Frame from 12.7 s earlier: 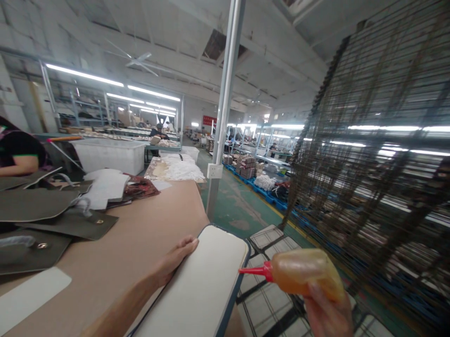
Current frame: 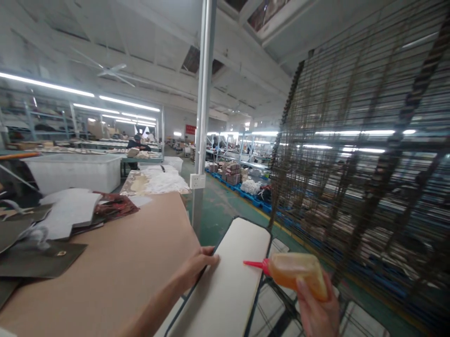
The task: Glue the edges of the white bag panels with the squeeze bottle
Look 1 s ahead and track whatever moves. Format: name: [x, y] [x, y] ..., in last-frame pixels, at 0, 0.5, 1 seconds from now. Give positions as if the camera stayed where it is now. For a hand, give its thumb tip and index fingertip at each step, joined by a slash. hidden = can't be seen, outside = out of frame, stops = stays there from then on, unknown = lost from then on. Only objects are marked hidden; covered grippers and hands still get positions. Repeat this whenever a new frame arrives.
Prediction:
amber glue squeeze bottle with red nozzle: [295, 272] [289, 275] [283, 278]
left hand: [223, 258]/[224, 259] [221, 264]/[228, 258] [228, 266]/[234, 258]

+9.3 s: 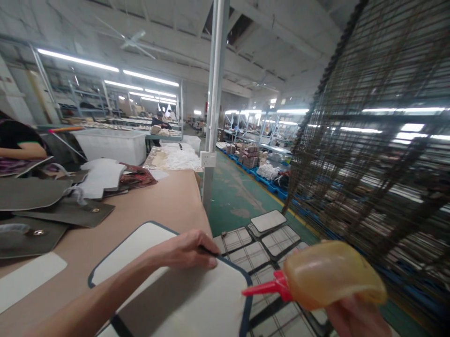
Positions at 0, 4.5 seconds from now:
amber glue squeeze bottle with red nozzle: [329, 276] [312, 270]
white bag panel with dark trim: [172, 290] [204, 266]
left hand: [218, 266]/[206, 273] [204, 227]/[202, 236]
right hand: [337, 290]/[330, 259] [309, 275]/[327, 261]

